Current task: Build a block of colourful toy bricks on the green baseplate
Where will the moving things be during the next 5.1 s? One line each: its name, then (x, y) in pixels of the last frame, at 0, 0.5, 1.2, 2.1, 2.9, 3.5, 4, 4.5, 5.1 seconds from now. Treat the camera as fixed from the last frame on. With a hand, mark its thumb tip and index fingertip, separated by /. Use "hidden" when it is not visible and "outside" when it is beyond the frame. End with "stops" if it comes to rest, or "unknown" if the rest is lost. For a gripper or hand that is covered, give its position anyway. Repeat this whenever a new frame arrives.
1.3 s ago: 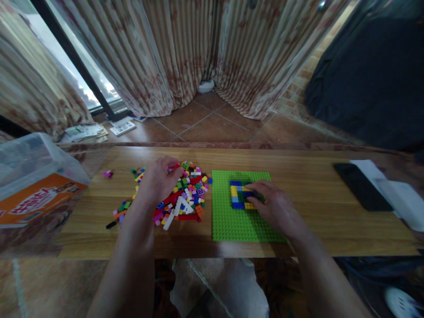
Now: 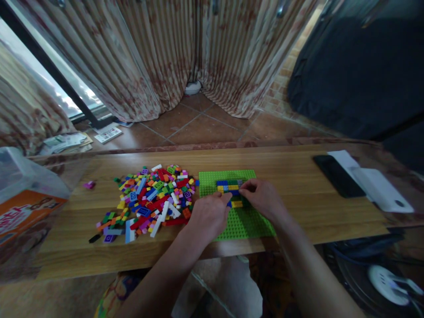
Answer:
right hand: (241, 190)/(240, 192) (241, 190)/(239, 191) (241, 192)/(239, 192) (242, 193)/(238, 192) (231, 187)/(234, 193) (227, 185)/(229, 191) (230, 183)/(232, 190) (240, 182)/(239, 186) (233, 186)/(233, 189)

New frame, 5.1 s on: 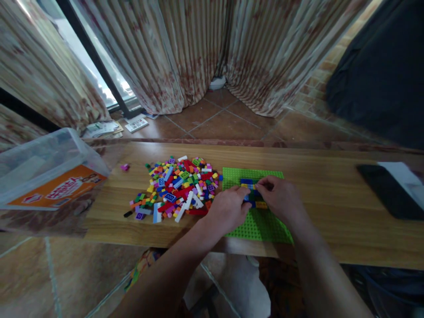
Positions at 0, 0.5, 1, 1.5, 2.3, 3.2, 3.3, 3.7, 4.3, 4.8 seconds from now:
red brick: hidden hidden hidden hidden hidden (240, 184) (241, 183) (240, 181) (259, 195) (261, 198)
left hand: (248, 204)/(250, 196) (247, 205)/(249, 197) (248, 204)/(249, 199) (246, 199)/(247, 197) (208, 173)/(206, 173) (243, 181)/(244, 181) (244, 181)/(244, 182) (242, 180)/(243, 186) (244, 188)/(244, 200) (252, 205)/(259, 209)
right hand: (258, 185)/(257, 188) (252, 184)/(250, 188) (256, 184)/(254, 188) (259, 183)/(262, 187) (261, 179)/(262, 185) (240, 189)/(238, 183) (239, 189)/(238, 183) (242, 189)/(240, 178) (260, 196)/(257, 194) (264, 198)/(261, 197)

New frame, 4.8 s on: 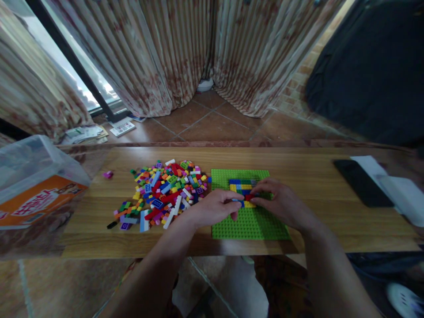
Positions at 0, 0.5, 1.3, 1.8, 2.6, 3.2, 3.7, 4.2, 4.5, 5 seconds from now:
left hand: (240, 206)/(247, 209) (247, 208)/(251, 203) (249, 209)/(253, 209) (249, 207)/(253, 211) (249, 207)/(252, 216) (249, 208)/(251, 217) (248, 207)/(252, 213) (248, 207)/(252, 213) (248, 208)/(252, 214) (248, 207)/(250, 217)

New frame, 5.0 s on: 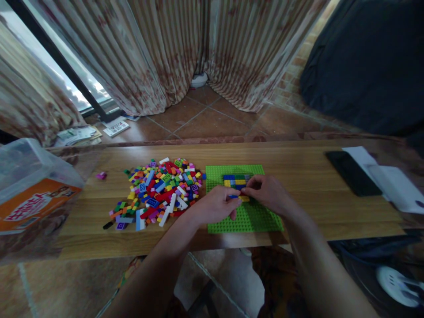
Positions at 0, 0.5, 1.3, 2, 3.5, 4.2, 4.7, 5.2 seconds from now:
left hand: (242, 201)/(244, 210) (242, 202)/(246, 208) (214, 177)/(219, 176) (192, 179)/(195, 180) (238, 193)/(241, 191) stops
right hand: (242, 189)/(247, 191) (242, 192)/(248, 192) (243, 183)/(246, 190) (246, 178)/(248, 184) (246, 178)/(246, 182) (245, 179)/(245, 182) (244, 189)/(242, 187) (244, 190)/(242, 188)

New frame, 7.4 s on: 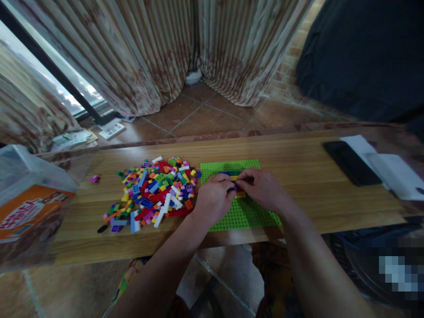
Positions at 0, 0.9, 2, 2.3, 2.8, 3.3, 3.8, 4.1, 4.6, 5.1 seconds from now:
left hand: (233, 190)/(235, 190) (230, 189)/(235, 187) (230, 189)/(235, 187) (231, 189)/(235, 187) (230, 189)/(234, 187) (230, 189)/(234, 186) (225, 186)/(233, 184) (225, 185)/(232, 183) (219, 181)/(226, 180) (220, 183)/(225, 178)

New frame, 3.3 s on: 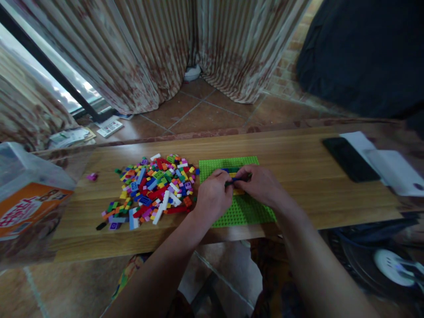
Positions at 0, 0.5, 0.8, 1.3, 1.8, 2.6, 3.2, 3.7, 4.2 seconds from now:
green baseplate with brick block: (234, 191) (234, 191) (234, 191) (234, 191) (234, 191) (234, 191) (234, 191) (234, 191) (244, 192)
left hand: (229, 186)/(233, 183) (224, 183)/(232, 181) (223, 182)/(231, 180) (218, 178)/(225, 178) (219, 180)/(224, 176) (220, 181)/(224, 176) (226, 187)/(225, 177) (231, 195)/(229, 178) (239, 194)/(240, 184)
right hand: (237, 182)/(235, 181) (236, 185)/(236, 181) (236, 185)/(235, 181) (236, 185)/(235, 181) (232, 178)/(233, 179) (233, 173)/(233, 169) (233, 174)/(232, 169) (236, 173)/(237, 168) (247, 171)/(250, 170)

